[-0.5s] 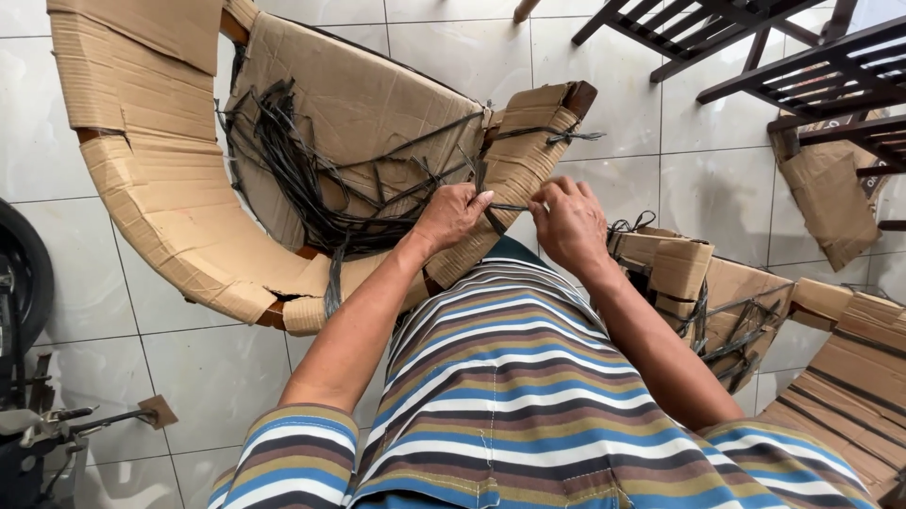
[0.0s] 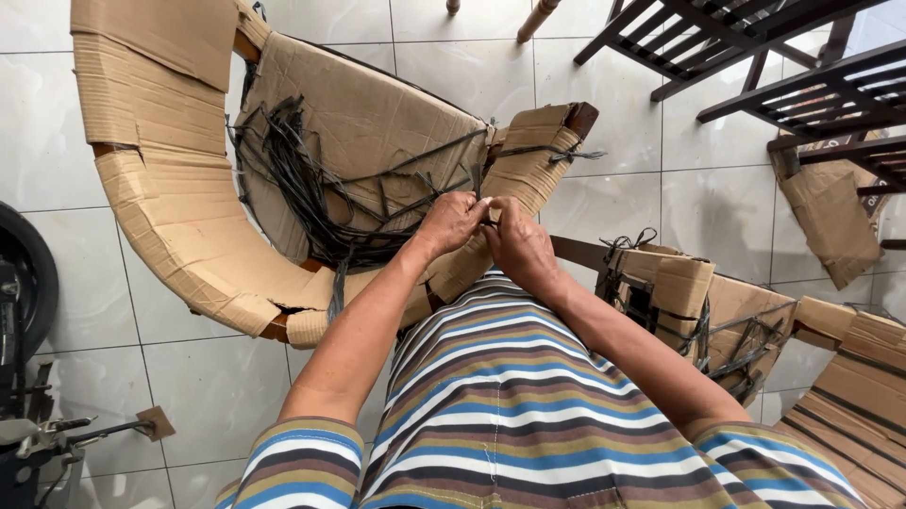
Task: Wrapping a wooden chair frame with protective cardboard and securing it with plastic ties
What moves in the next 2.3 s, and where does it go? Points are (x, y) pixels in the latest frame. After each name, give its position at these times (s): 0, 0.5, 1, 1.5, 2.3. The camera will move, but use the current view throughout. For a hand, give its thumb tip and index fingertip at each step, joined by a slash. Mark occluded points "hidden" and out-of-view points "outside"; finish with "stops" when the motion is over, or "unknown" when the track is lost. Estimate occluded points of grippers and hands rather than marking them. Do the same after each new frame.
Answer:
black plastic tie strip: (488, 215) (482, 219) (483, 224) (500, 244) (497, 215)
left hand: (492, 199)/(477, 231) (492, 195)/(483, 210) (480, 236)/(474, 238) (479, 221)/(481, 240) (509, 231)/(507, 233)
right hand: (487, 229)/(493, 207) (483, 229)/(485, 229) (488, 225)/(486, 227) (529, 255)/(528, 265) (507, 205)/(496, 194)

